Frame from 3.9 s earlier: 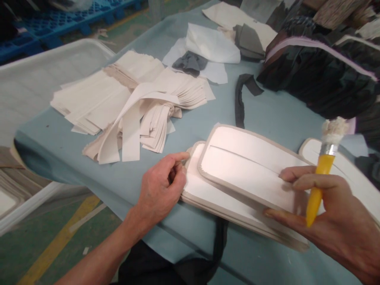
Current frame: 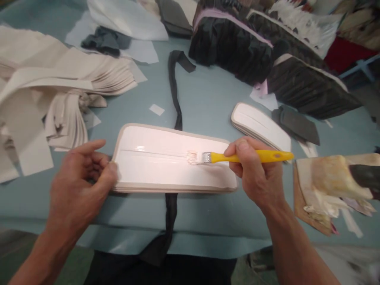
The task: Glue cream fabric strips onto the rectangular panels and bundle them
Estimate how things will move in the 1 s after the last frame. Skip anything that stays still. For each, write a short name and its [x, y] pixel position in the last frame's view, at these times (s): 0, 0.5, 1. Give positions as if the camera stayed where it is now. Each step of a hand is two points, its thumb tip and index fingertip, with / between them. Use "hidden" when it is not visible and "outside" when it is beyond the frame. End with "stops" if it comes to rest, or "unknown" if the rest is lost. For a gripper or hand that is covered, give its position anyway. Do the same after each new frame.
yellow-handled glue brush: [237, 158] [286, 163] [295, 171]
right hand: [235, 139]/[229, 161] [282, 146]/[272, 166] [282, 158]/[275, 176]

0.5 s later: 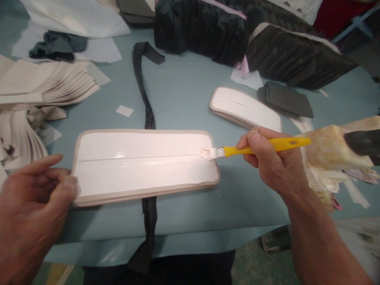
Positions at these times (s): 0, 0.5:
yellow-handled glue brush: [252, 148] [261, 156]
right hand: [244, 130]/[241, 153] [245, 144]/[244, 164]

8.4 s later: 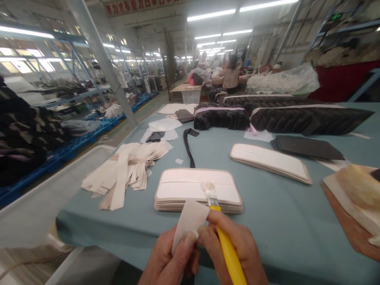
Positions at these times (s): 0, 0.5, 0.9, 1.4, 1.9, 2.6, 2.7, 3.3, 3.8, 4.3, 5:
yellow-handled glue brush: [224, 239] [213, 224] [207, 213] [198, 221] [200, 221] [197, 215] [197, 214] [207, 208] [200, 210] [186, 224] [183, 220]
cream fabric strip: hidden hidden hidden hidden [184, 213] [189, 211] [189, 211] [186, 206] [181, 206] [166, 222] [166, 225]
small bunch of cream fabric strips: [189, 226] [185, 225] [179, 222] [173, 220] [171, 219] [176, 221] [176, 221] [166, 212] [141, 215] [141, 225] [132, 235]
left hand: [194, 234]/[190, 267] [194, 226]/[198, 253] [181, 214]/[195, 232] [174, 214]/[192, 227] [170, 214]/[186, 217] [175, 223]/[188, 247] [176, 220]/[188, 243] [166, 203]/[178, 208] [149, 205]/[147, 207] [149, 217]/[156, 199] [145, 217]/[146, 229]
right hand: [199, 226]/[194, 230] [188, 206]/[199, 226] [184, 205]/[193, 205] [184, 208]/[184, 202] [183, 205]/[189, 223] [175, 205]/[186, 215] [176, 204]/[186, 214] [192, 190]/[196, 204] [180, 193]/[186, 204] [164, 215]/[173, 220] [163, 216]/[173, 223]

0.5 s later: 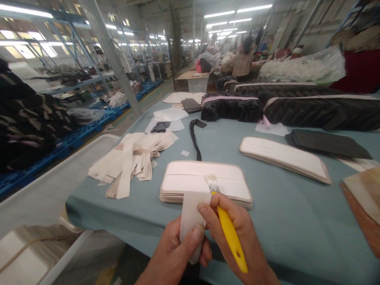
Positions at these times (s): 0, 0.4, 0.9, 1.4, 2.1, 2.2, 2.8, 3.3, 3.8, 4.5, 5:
yellow-handled glue brush: [226, 224] [218, 211] [207, 218] [210, 218] [206, 211] [206, 210] [218, 205] [212, 209] [195, 221] [192, 216] [188, 201]
cream fabric strip: hidden hidden hidden [191, 208] [196, 206] [197, 206] [194, 201] [190, 202] [173, 216] [173, 219] [174, 205]
small bunch of cream fabric strips: [194, 222] [186, 217] [180, 215] [177, 212] [183, 216] [183, 215] [172, 204] [147, 208] [147, 218] [138, 227] [144, 210]
left hand: [204, 224]/[206, 250] [188, 209]/[203, 227] [182, 209]/[199, 222] [177, 208]/[192, 211] [183, 218]/[196, 242] [183, 214]/[195, 237] [172, 196]/[184, 201] [155, 198]/[153, 199] [155, 211]/[161, 191] [151, 211]/[152, 222] [160, 196]/[159, 215]
right hand: [199, 203]/[209, 224] [192, 200]/[202, 201] [192, 203]/[191, 196] [191, 200]/[197, 218] [182, 199]/[193, 210] [183, 198]/[193, 209] [201, 185]/[205, 199] [189, 189]/[195, 200] [171, 209]/[180, 215] [170, 210]/[180, 217] [172, 195]/[180, 198]

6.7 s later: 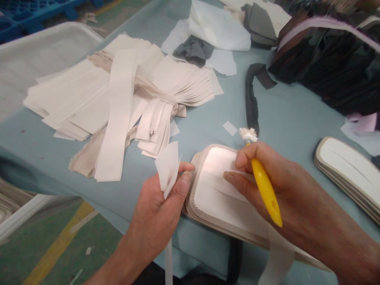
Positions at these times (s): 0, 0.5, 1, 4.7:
yellow-handled glue brush: [262, 179] [264, 177] [259, 175] [373, 232]
small bunch of cream fabric strips: [167, 176] [170, 175] [192, 178] hidden
left hand: [185, 173]/[191, 172] [189, 173]/[195, 173] [198, 187]/[205, 172] unknown
right hand: [236, 172]/[241, 176] [234, 172]/[240, 173] [234, 171]/[240, 171] [334, 216]/[341, 219]

